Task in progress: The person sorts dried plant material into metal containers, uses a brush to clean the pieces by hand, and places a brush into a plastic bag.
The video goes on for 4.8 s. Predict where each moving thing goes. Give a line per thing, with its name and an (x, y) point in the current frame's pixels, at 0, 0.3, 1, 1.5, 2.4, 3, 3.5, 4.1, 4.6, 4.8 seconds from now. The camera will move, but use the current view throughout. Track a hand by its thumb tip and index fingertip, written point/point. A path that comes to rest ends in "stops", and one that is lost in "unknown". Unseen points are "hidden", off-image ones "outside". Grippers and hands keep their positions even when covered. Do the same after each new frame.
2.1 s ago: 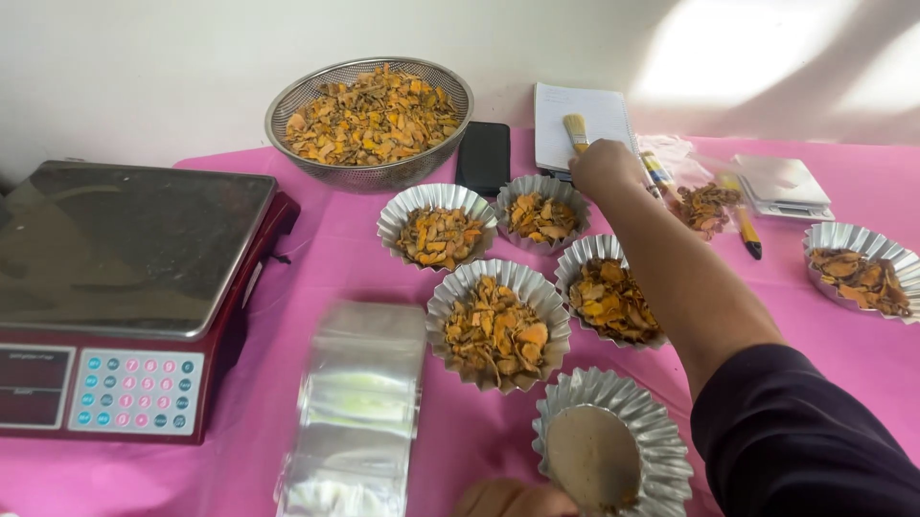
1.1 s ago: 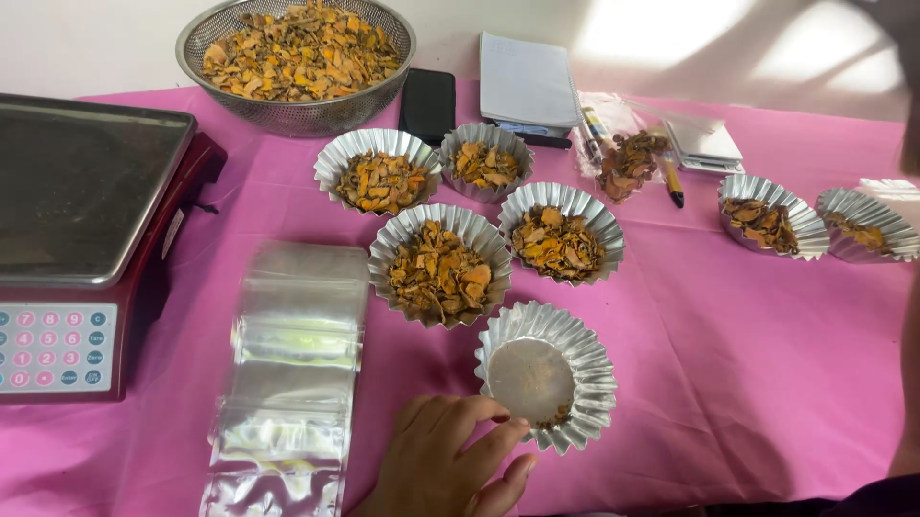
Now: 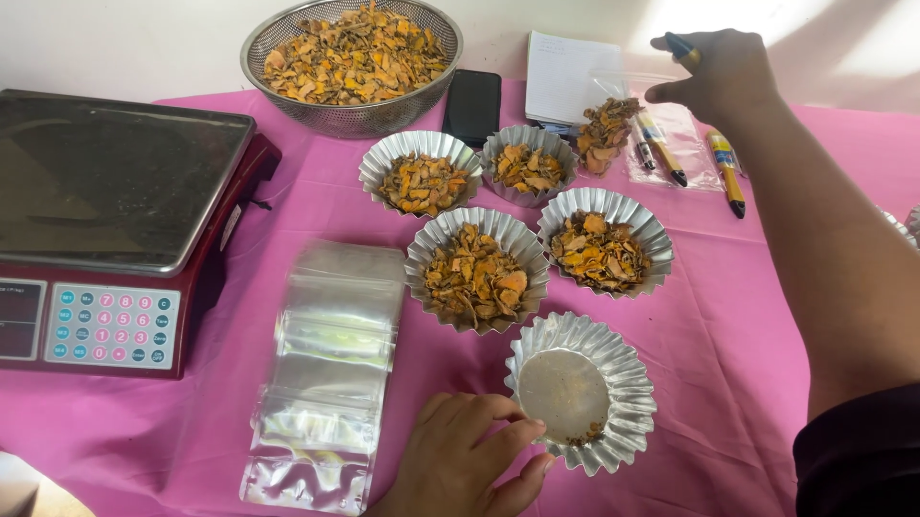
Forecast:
yellow-handled paintbrush: (686, 55) (761, 42) (642, 209) (662, 200) (768, 321) (721, 364) (704, 388) (695, 396) (687, 402) (704, 408)
long orange dried slice: hidden hidden hidden hidden (542, 307) (561, 357) stops
left hand: (547, 454)/(536, 429) (542, 451)/(536, 434) (547, 445)/(533, 433) (503, 306)/(497, 317) (520, 294)/(526, 307) (549, 358)/(531, 374) (537, 358)/(521, 379) (535, 360)/(521, 382) (532, 366)/(521, 385) (542, 371)/(536, 390)
right hand: (643, 94)/(661, 39) (700, 78)/(745, 66) (626, 236)/(635, 239) (631, 233)/(643, 204) (904, 280)/(768, 247) (833, 380)/(763, 365) (799, 405)/(748, 394) (767, 413)/(728, 410) (749, 416)/(713, 411) (732, 426)/(715, 394)

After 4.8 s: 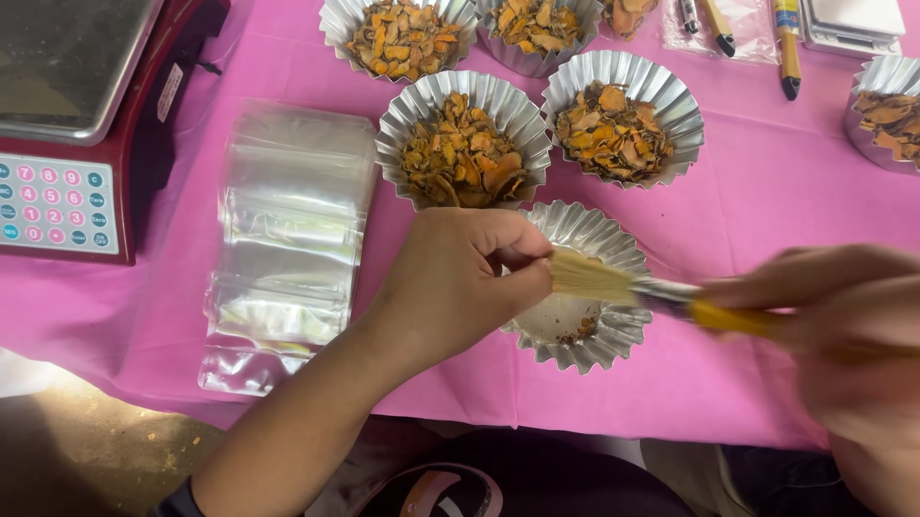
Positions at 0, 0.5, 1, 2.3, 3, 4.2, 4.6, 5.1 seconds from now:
yellow-handled paintbrush: (726, 314) (742, 303) (696, 309) hidden (482, 56) (773, 171) (804, 286) (878, 357)
fluted metal tin: (463, 141) (463, 141) (463, 141) (463, 141) (453, 143) (611, 217) (630, 247) (697, 283)
long orange dried slice: (559, 257) (556, 271) (553, 265) (582, 284) hidden (538, 203) (499, 181) (502, 183)
left hand: (538, 267)/(528, 288) (528, 266)/(515, 290) (533, 265)/(534, 285) (547, 287)/(536, 299) (559, 356)/(555, 344) (495, 217)/(498, 210) (460, 198)/(458, 187) (464, 201)/(467, 200)
right hand: (759, 336)/(744, 299) (799, 318)/(753, 318) (768, 332)/(726, 328) unknown

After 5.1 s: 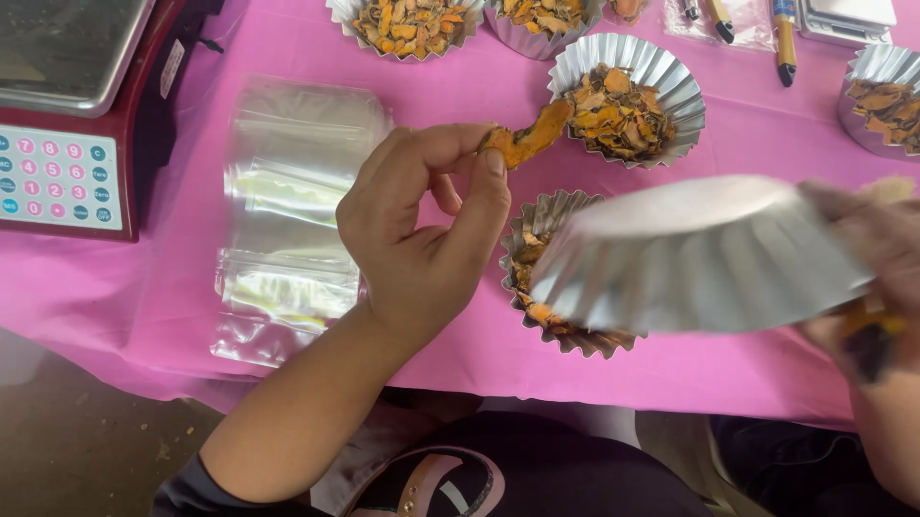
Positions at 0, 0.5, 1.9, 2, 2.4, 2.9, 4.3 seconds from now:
yellow-handled paintbrush: (867, 323) outside (809, 219) (806, 222) (762, 257) hidden (814, 143)
fluted metal tin: (697, 256) (728, 95) (471, 135) stops
long orange dried slice: (528, 138) (580, 222) (586, 213) (587, 219) (577, 215) hidden (642, 226)
left hand: (490, 156)/(494, 154) (524, 227)/(534, 225) (548, 216)/(559, 213) (552, 220)/(560, 226) (545, 211)/(555, 220) (593, 229)/(614, 227) (590, 236)/(615, 233)
right hand: (814, 189)/(774, 223) (889, 22)/(896, 38) unknown

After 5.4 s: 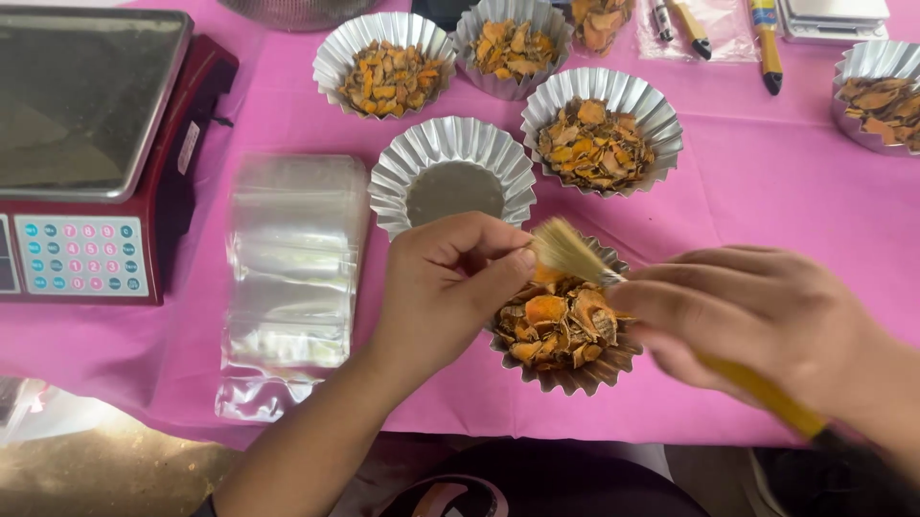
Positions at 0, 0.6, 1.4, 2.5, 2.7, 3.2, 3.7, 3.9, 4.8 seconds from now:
yellow-handled paintbrush: (704, 352) (719, 352) (689, 373) (746, 321) (747, 259) (736, 219) (801, 184) (812, 207) (742, 224)
long orange dried slice: (546, 273) (546, 288) hidden (560, 309) (561, 307) (555, 292) (549, 277) (485, 190) (418, 197)
left hand: (527, 257)/(522, 274) (516, 268)/(523, 279) (516, 286)/(524, 294) (525, 295)/(529, 303) (530, 298)/(537, 296) (569, 349)/(591, 358) (540, 279)/(535, 270) (462, 198)/(463, 179) (254, 81)/(262, 72)
right hand: (640, 350)/(630, 310) (647, 344)/(627, 330) (605, 391)/(618, 335) (735, 321)/(709, 308) (677, 244)/(667, 254) (727, 154)/(682, 239) (734, 166)/(707, 215) (752, 177)/(716, 227) (763, 166)/(732, 210)

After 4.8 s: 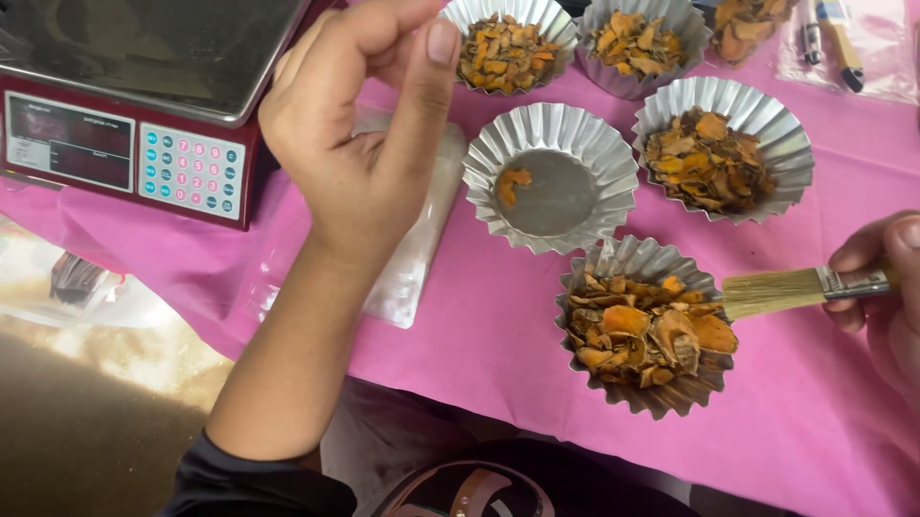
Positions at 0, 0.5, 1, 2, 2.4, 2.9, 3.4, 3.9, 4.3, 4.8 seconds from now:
yellow-handled paintbrush: (855, 283) (849, 292) (875, 278) (856, 272) (851, 276) (861, 279) (857, 280) (853, 274) (842, 278) (837, 283)
stack of clear zip bags: (410, 230) (371, 219) (380, 208) (390, 158) (382, 162) (378, 167) (375, 160) (394, 157) (354, 133) (408, 131)
left hand: (438, 32)/(438, 24) (387, 303)/(300, 178) (412, 254)/(298, 164) (461, 200)/(351, 86) (425, 155)/(302, 76) (416, 180)/(302, 114) (404, 179)/(377, 146) (401, 175)/(391, 154) (374, 167)/(300, 115) (408, 148)/(348, 98)
right hand: (900, 225)/(845, 266) (876, 234)/(841, 279) (845, 233)/(809, 269) (839, 229)/(804, 261) (854, 230)/(810, 267) (862, 233)/(808, 270) (842, 234)/(798, 271) (832, 231)/(793, 264) (822, 236)/(788, 269) (823, 240)/(792, 273)

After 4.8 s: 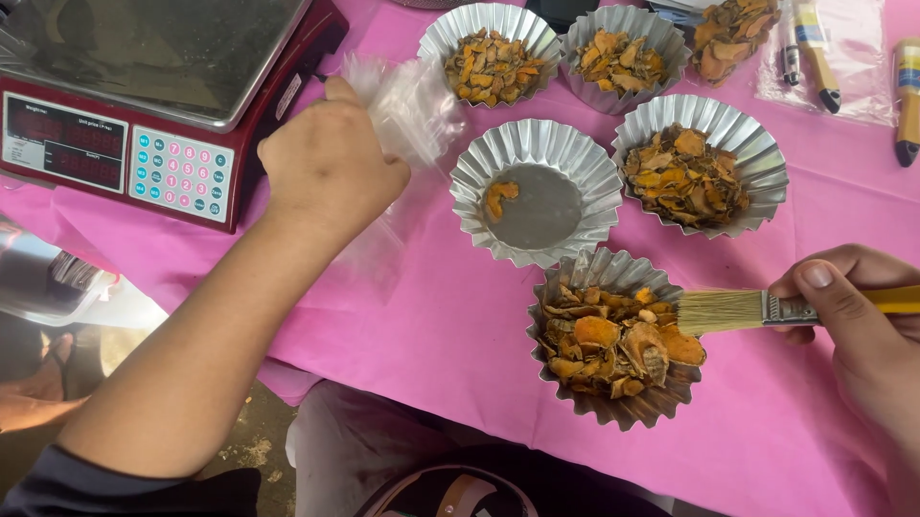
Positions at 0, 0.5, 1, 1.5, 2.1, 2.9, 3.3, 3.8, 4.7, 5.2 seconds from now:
yellow-handled paintbrush: (819, 306) (818, 303) (820, 306) (839, 303) (830, 303) (832, 307) (829, 309) (851, 311) (904, 291) (884, 305)
stack of clear zip bags: (398, 144) (416, 149) (382, 150) (336, 149) (366, 142) (369, 177) stops
round orange dried slice: (595, 332) (595, 332) (595, 332) (595, 332) (595, 332) (595, 332) (595, 332) (595, 332) (629, 290) (635, 268)
left hand: (397, 160)/(339, 110) (399, 166)/(366, 83) (395, 167)/(330, 102) (346, 155)/(337, 115) (382, 149)/(368, 128) (400, 136)/(291, 72) (428, 236)/(291, 131) (634, 170)/(637, 183) (636, 318)/(619, 298) (622, 267)/(644, 254)
right hand: (806, 263)/(776, 294) (802, 263)/(773, 294) (800, 261)/(772, 293) (807, 259)/(777, 293) (804, 261)/(775, 293) (835, 262)/(791, 292) (838, 266)/(793, 295) (848, 291)/(811, 298) (853, 291)/(835, 280) (758, 309)/(738, 267)

